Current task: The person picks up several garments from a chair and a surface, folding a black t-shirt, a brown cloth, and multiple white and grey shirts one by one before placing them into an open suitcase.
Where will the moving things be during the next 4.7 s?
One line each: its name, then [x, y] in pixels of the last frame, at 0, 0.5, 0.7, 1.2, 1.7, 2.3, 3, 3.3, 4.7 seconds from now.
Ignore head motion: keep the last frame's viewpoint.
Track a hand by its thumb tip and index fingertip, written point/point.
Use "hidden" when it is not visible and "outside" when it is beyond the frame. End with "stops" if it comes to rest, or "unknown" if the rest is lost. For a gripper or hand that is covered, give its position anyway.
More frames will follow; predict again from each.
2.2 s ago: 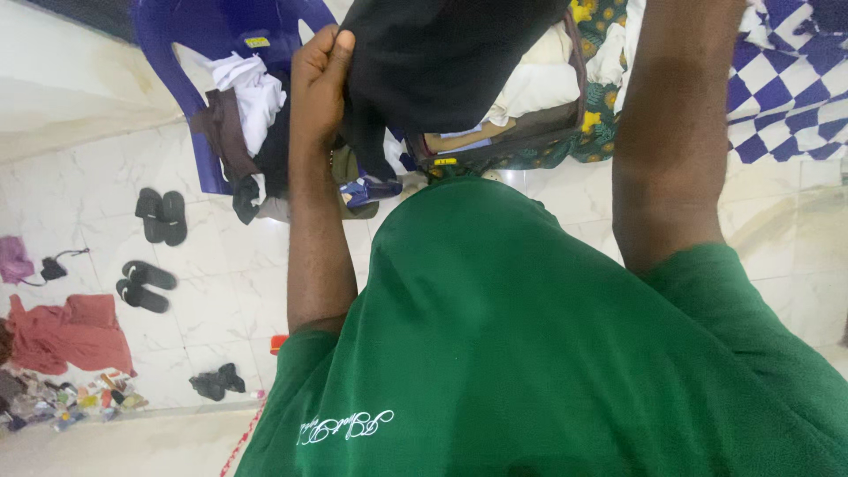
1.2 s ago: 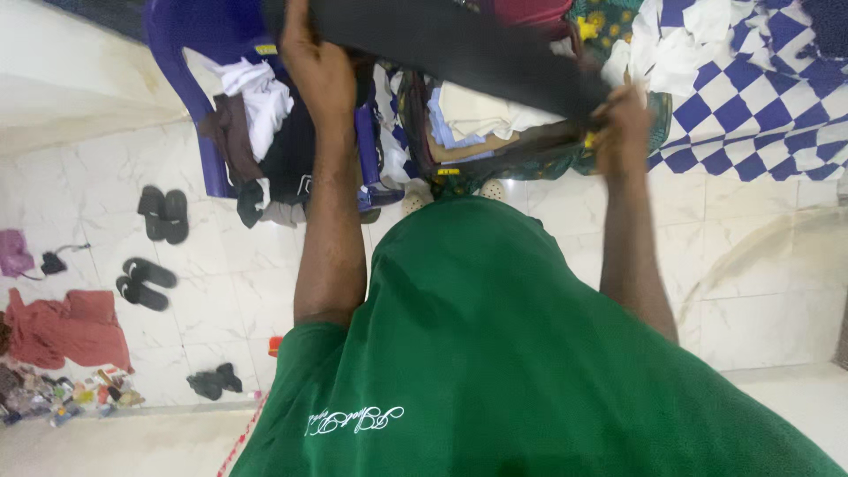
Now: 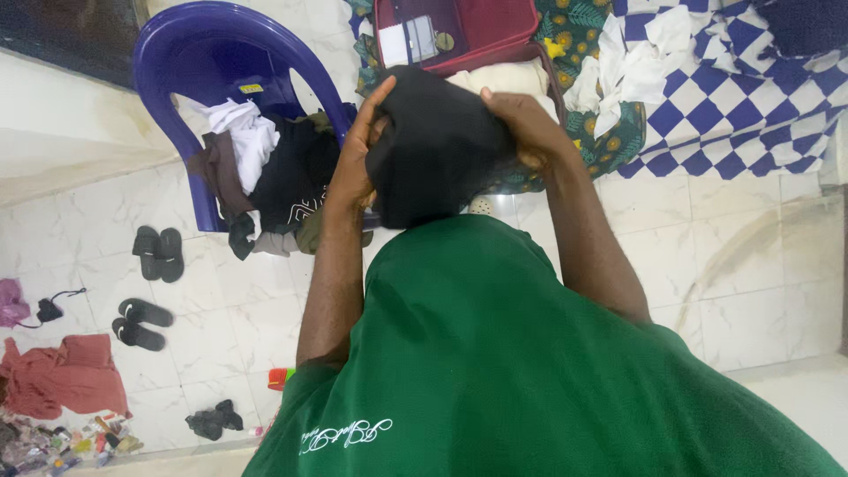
plain black garment: [435, 143] [422, 154] [420, 160] [435, 157] [449, 162] [434, 164] [441, 143] [438, 131] [456, 128]
left hand: [411, 138]/[393, 81] [402, 143]/[396, 104] [383, 149]/[376, 127] [377, 155]/[387, 151] [400, 154]/[402, 142] [387, 169]/[383, 157] [417, 110]/[420, 129] [431, 102]/[449, 108] [416, 103]/[436, 101]
right hand: [486, 92]/[472, 112] [450, 107]/[437, 103] [457, 106]/[448, 92] [468, 123]/[473, 104] [482, 128]/[499, 98] [484, 140]/[482, 133] [507, 80]/[518, 63] [491, 112]/[460, 117] [495, 78]/[463, 79]

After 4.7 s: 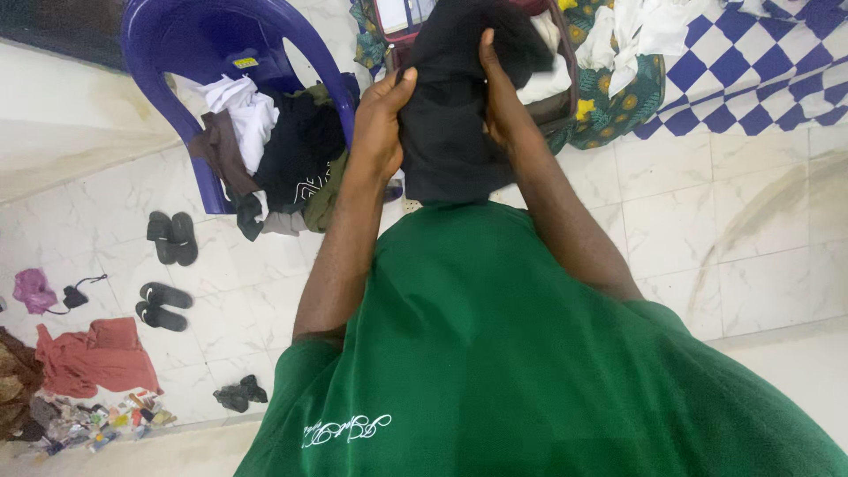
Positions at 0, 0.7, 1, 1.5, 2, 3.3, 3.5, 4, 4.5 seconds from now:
plain black garment: [454, 99] [431, 107] [440, 99] [465, 105] [459, 188] [497, 78] [499, 77] [498, 75] [498, 90]
left hand: [409, 74]/[430, 70] [391, 56]/[417, 56] [375, 43]/[403, 47] [412, 131]/[410, 114] [418, 177]/[413, 168] [485, 96]/[460, 66] [493, 104]/[474, 64] [485, 107]/[471, 64] [476, 116]/[449, 82]
right hand: [495, 41]/[462, 42] [465, 56]/outside [483, 28]/[487, 2] [533, 40]/[508, 46] [502, 187]/[497, 179] [519, 120]/[516, 65] [513, 124]/[513, 67] [509, 120]/[516, 67] [511, 130]/[545, 80]

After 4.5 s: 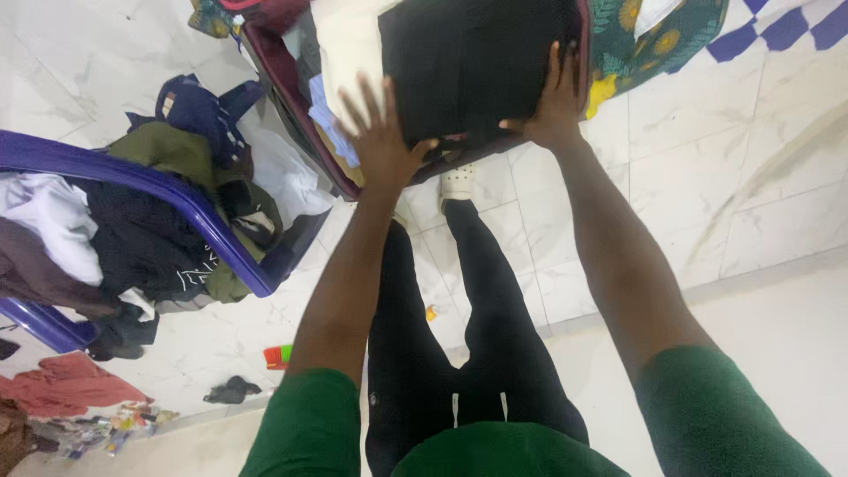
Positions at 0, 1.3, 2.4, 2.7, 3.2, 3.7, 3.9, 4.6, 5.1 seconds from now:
plain black garment: [474, 69] [520, 40] stops
black t-shirt with white logo: [148, 245] [148, 245] [148, 245] [129, 298] outside outside outside outside outside
left hand: [439, 140]/[384, 80] [310, 343]/[304, 334] [174, 255]/[189, 254] [156, 323]/[156, 310] outside outside outside outside outside
right hand: [498, 128]/[558, 42] [445, 329]/[442, 301] [453, 306]/[459, 280] [409, 295]/[413, 268] [305, 371]/[305, 327] outside outside outside unknown

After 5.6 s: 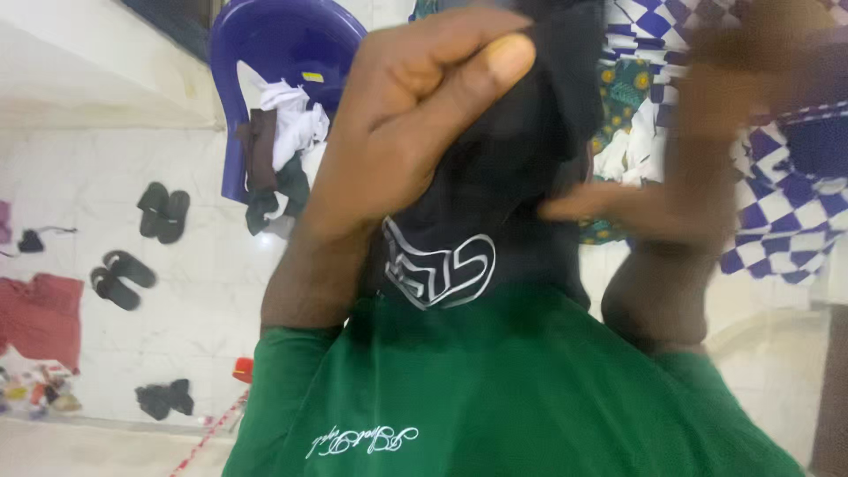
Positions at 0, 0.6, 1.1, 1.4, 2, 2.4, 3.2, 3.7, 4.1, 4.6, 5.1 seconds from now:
black t-shirt with white logo: [490, 186] [533, 102] [528, 114] [524, 134] [509, 122] [525, 145] [492, 117] [480, 139] [477, 151] [536, 133] [528, 127]
left hand: [501, 55]/[528, 40] [448, 94]/[464, 42] [359, 39]/[371, 71] [358, 53]/[359, 83] [351, 57]/[344, 64] [317, 123]/[320, 112] [484, 97]/[483, 79] [466, 100]/[477, 93] [466, 101]/[468, 91] [491, 132]/[480, 108] [453, 112]/[453, 106]
right hand: [538, 109]/[541, 68] [662, 1]/[658, 16] [716, 34]/[730, 14] [741, 40]/[747, 51] [710, 52]/[700, 66] [751, 120]/[725, 120] [520, 107]/[485, 102] [481, 134]/[497, 79] [478, 107]/[486, 81] [538, 81]/[563, 54] [590, 100]/[626, 79]

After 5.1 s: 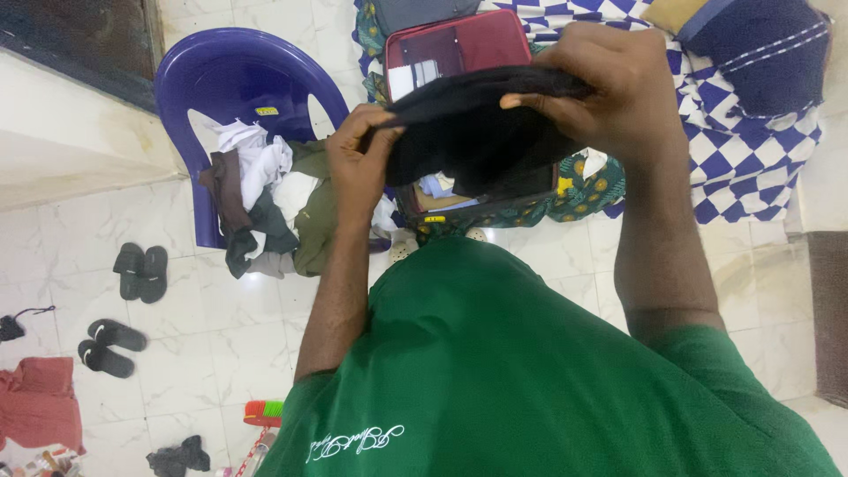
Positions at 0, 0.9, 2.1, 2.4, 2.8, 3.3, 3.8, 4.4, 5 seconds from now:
black t-shirt with white logo: [470, 133] [480, 251] [429, 210] [438, 200] [424, 240] [442, 241] [408, 187] [390, 181] [363, 141]
left hand: [401, 131]/[400, 124] [491, 182]/[483, 154] [381, 190]/[402, 187] [340, 172]/[361, 161] [436, 192]/[443, 178] [455, 233]/[447, 231] [394, 177]/[397, 170] [364, 169]/[364, 158] [388, 169]/[342, 149]
right hand: [517, 99]/[544, 75] [536, 338]/[554, 281] [469, 214]/[468, 201] [474, 194]/[472, 187] [454, 218]/[445, 215] [478, 222]/[475, 219] [464, 156]/[463, 140] [414, 175]/[402, 178] [381, 192]/[378, 160]

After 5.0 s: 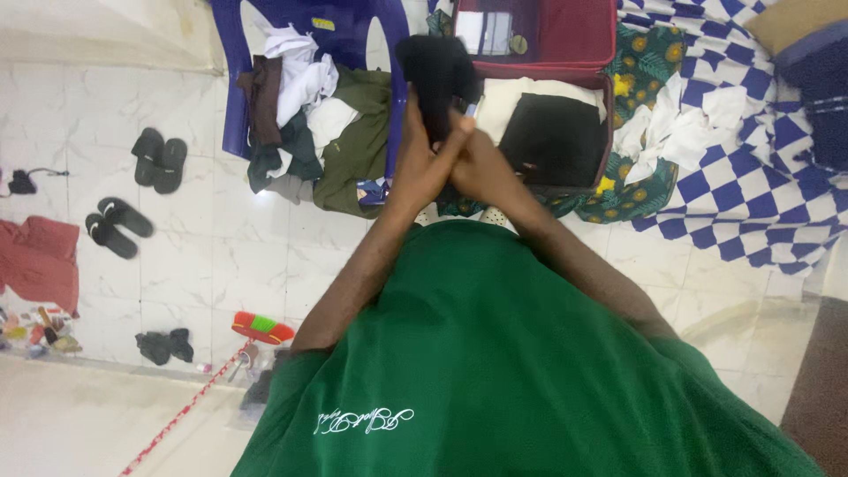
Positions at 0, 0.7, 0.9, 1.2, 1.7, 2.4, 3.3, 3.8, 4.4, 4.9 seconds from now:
black t-shirt with white logo: [440, 86] [476, 152] [480, 156] [494, 143] [481, 199] [487, 216] [500, 147] [499, 148] [502, 153] [507, 172]
left hand: [460, 125]/[414, 90] [458, 113]/[468, 115] [452, 116]/[460, 115] [423, 154]/[446, 150] [450, 202]/[441, 182] [458, 224]/[457, 209] [480, 174]/[470, 146] [475, 164]/[487, 136] [478, 163]/[488, 139] [455, 240]/[452, 237]
right hand: [443, 147]/[447, 112] [480, 126]/[495, 70] [501, 119]/[507, 96] [544, 115]/[550, 109] [521, 197]/[527, 183] [518, 228]/[518, 205] [517, 178]/[522, 146] [506, 180]/[509, 139] [511, 181]/[511, 143] [524, 224]/[527, 201]

